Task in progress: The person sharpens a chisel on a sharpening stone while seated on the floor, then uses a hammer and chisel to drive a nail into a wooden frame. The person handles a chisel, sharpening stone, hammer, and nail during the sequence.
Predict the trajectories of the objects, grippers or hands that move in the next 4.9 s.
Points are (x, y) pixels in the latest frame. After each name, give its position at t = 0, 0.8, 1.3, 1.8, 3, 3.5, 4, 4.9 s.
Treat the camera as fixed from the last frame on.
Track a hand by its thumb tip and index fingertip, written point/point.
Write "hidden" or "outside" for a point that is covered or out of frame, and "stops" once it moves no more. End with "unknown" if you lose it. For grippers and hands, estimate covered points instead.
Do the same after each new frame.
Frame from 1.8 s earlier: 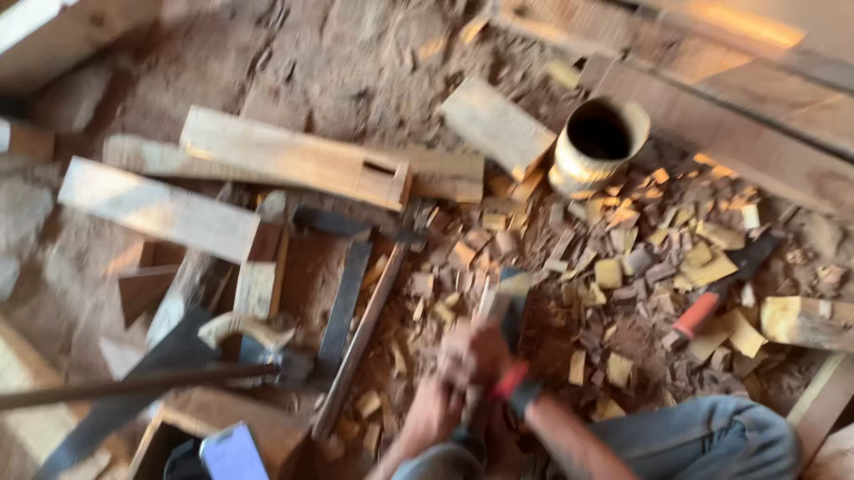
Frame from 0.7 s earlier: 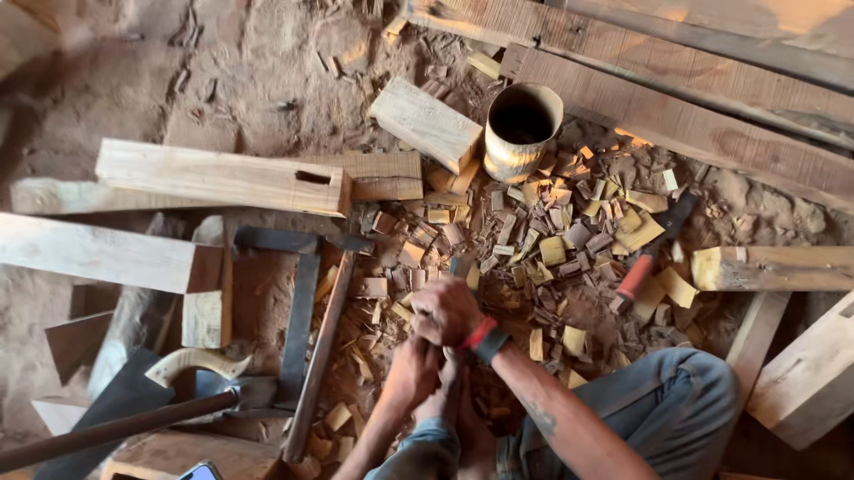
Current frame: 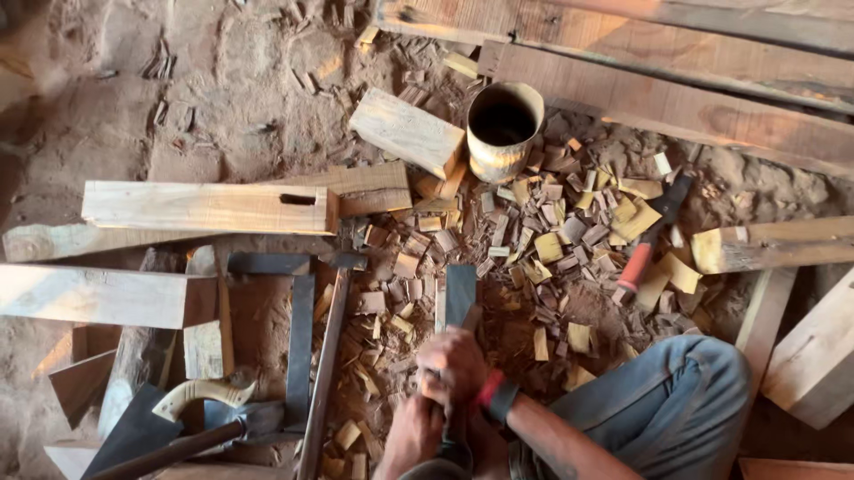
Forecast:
steel chisel with flat blade: (458, 347) (454, 327) (449, 322) (450, 344) (450, 307) (450, 306) (447, 306) (451, 316)
left hand: (438, 396)/(439, 405) (434, 376)/(436, 389) (432, 380)/(436, 384) (439, 385)/(435, 391) (430, 376)/(431, 381) (431, 376)/(427, 381) (427, 378)/(426, 374) (435, 373)/(438, 380)
right hand: (421, 377)/(438, 374) (416, 345)/(435, 346) (416, 360)/(424, 350) (418, 367)/(426, 357) (416, 346)/(426, 340) (414, 350)/(426, 345) (411, 346)/(423, 340) (421, 353)/(436, 349)

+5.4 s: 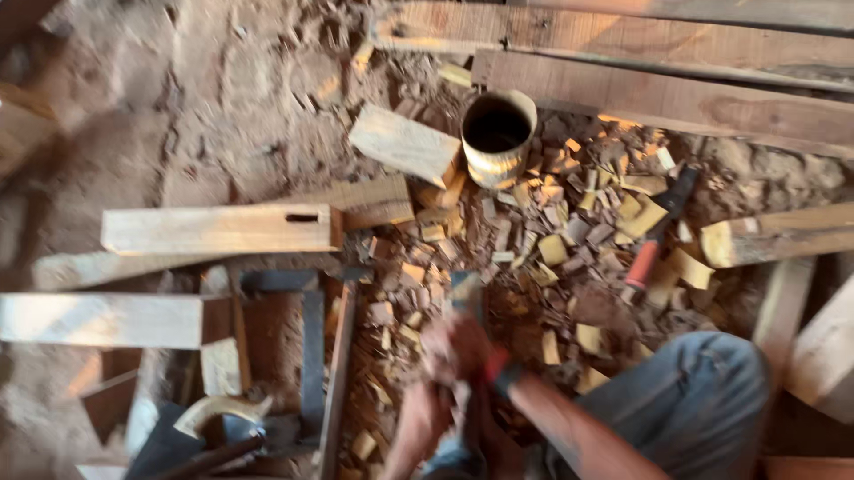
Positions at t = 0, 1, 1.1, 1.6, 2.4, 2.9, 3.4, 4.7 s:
steel chisel with flat blade: (455, 324) (458, 320) (452, 311) (455, 308) (459, 331) (453, 317) (446, 316) (452, 349)
left hand: (445, 389)/(446, 389) (443, 376)/(444, 369) (443, 363)/(443, 364) (442, 364)/(443, 370) (455, 388)/(451, 382) (439, 379)/(443, 380) (443, 377)/(448, 377) (443, 392)/(446, 377)
right hand: (432, 371)/(447, 361) (435, 363)/(447, 355) (432, 346)/(442, 339) (423, 344)/(435, 339) (433, 369)/(450, 362) (428, 363)/(445, 361) (421, 351)/(440, 346) (423, 364)/(438, 355)

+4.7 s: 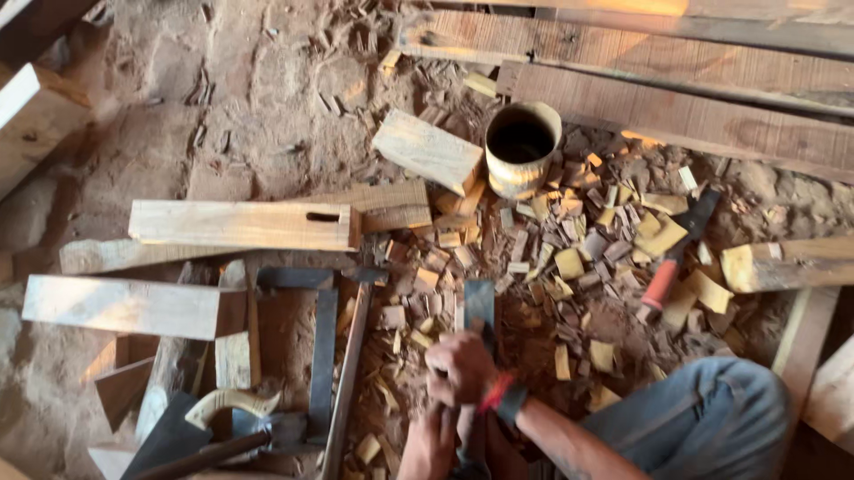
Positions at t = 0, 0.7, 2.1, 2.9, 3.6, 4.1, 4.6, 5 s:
steel chisel with flat blade: (462, 360) (448, 315) (452, 330) (456, 325) (439, 361) (447, 348) (463, 356) (458, 340)
left hand: (450, 403)/(453, 388) (447, 366)/(451, 366) (449, 381)/(453, 387) (452, 384)/(455, 388) (441, 409)/(437, 382) (449, 398)/(441, 361) (458, 402)/(459, 379) (455, 396)/(452, 392)
right hand: (431, 373)/(447, 365) (420, 339)/(437, 332) (425, 360)/(445, 349) (427, 349)/(445, 348) (432, 362)/(434, 355) (491, 288)/(484, 278) (439, 367)/(445, 365) (421, 370)/(447, 369)

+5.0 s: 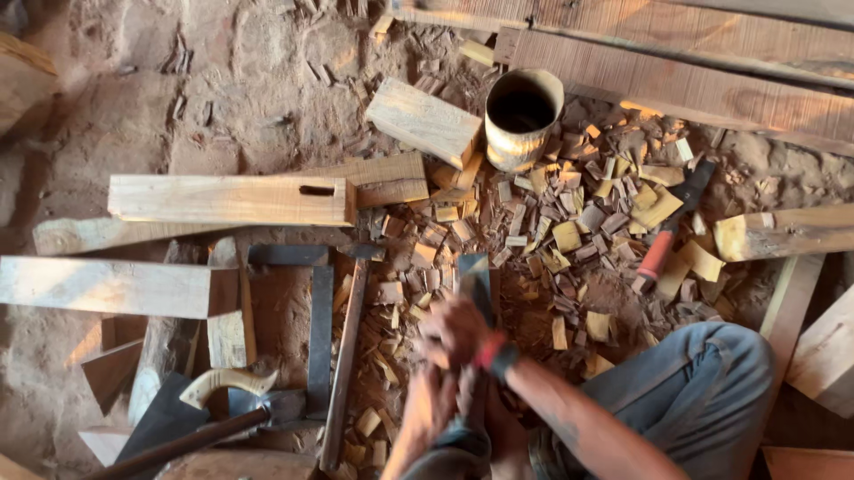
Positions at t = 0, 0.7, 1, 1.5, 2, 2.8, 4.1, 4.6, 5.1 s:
steel chisel with flat blade: (455, 315) (450, 309) (450, 303) (453, 294) (458, 294) (463, 322) (465, 326) stops
left hand: (453, 368)/(449, 365) (452, 362)/(447, 359) (445, 361)/(444, 363) (450, 356)/(443, 363) (450, 360)/(450, 355) (458, 370)/(450, 372) (457, 360)/(458, 349) (453, 386)/(461, 353) (450, 389)/(459, 364)
right hand: (419, 344)/(444, 343) (423, 336)/(441, 331) (418, 328)/(436, 324) (427, 323)/(440, 317) (433, 326)/(440, 321) (431, 344)/(447, 341) (432, 346)/(438, 338) (430, 354)/(437, 346) (430, 358)/(442, 348)

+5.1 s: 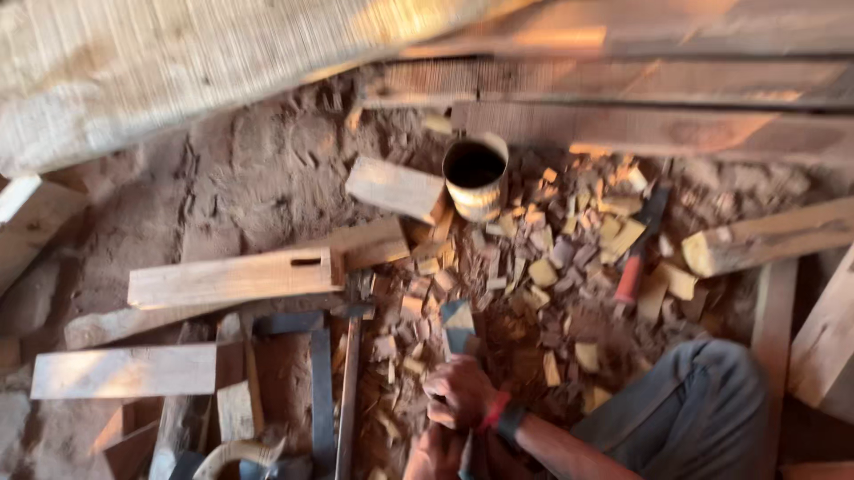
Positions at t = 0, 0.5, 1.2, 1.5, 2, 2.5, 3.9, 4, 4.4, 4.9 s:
steel chisel with flat blade: (462, 379) (457, 383) (445, 348) (464, 389) (464, 384) (459, 374) (458, 378) (445, 345) (450, 385) (450, 365)
left hand: (457, 440)/(463, 412) (451, 445)/(457, 430) (445, 408)/(445, 410) (461, 436)/(461, 421) (463, 433)/(456, 435) (461, 425)/(458, 419) (454, 438)/(461, 428) (447, 403)/(440, 411) (455, 427)/(450, 423) (450, 421)/(448, 426)
right hand: (427, 407)/(438, 396) (429, 409)/(444, 401) (422, 376)/(435, 372) (439, 415)/(452, 408) (436, 408)/(451, 403) (430, 398)/(446, 394) (431, 389)/(442, 383) (423, 369)/(434, 362) (429, 399)/(442, 393) (430, 396)/(437, 388)

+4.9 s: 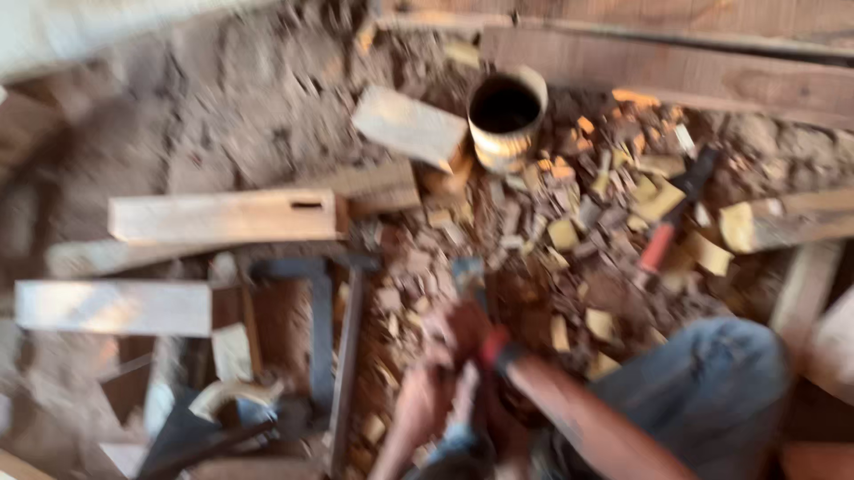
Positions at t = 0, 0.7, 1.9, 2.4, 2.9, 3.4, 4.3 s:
steel chisel with flat blade: (455, 320) (455, 303) (450, 327) (448, 321) (442, 304) (444, 298) (453, 318)
left hand: (451, 375)/(448, 379) (453, 358)/(447, 351) (451, 350)/(444, 345) (449, 366)/(442, 374) (441, 364)/(442, 362) (446, 354)/(442, 355) (454, 366)/(451, 365)
right hand: (433, 351)/(440, 343) (424, 328)/(439, 322) (408, 358)/(427, 347) (404, 345)/(424, 334) (409, 343)/(426, 334) (415, 336)/(431, 330) (426, 356)/(440, 353)

